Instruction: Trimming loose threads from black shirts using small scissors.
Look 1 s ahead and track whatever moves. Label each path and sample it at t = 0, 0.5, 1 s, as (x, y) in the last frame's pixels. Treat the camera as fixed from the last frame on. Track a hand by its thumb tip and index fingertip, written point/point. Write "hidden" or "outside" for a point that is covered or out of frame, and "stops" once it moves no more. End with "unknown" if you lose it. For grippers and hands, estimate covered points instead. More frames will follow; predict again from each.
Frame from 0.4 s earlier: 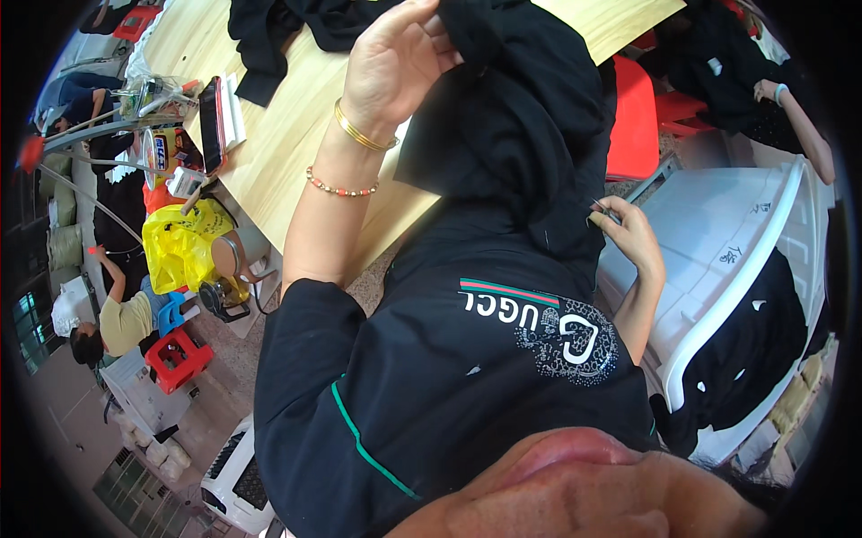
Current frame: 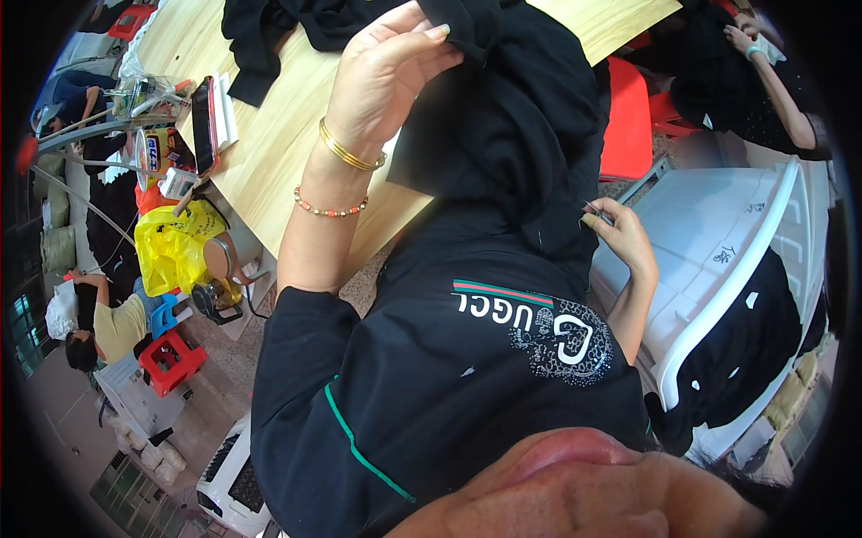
black shirt: (509, 118) (505, 115) outside
left hand: (430, 22)/(448, 3) outside unknown

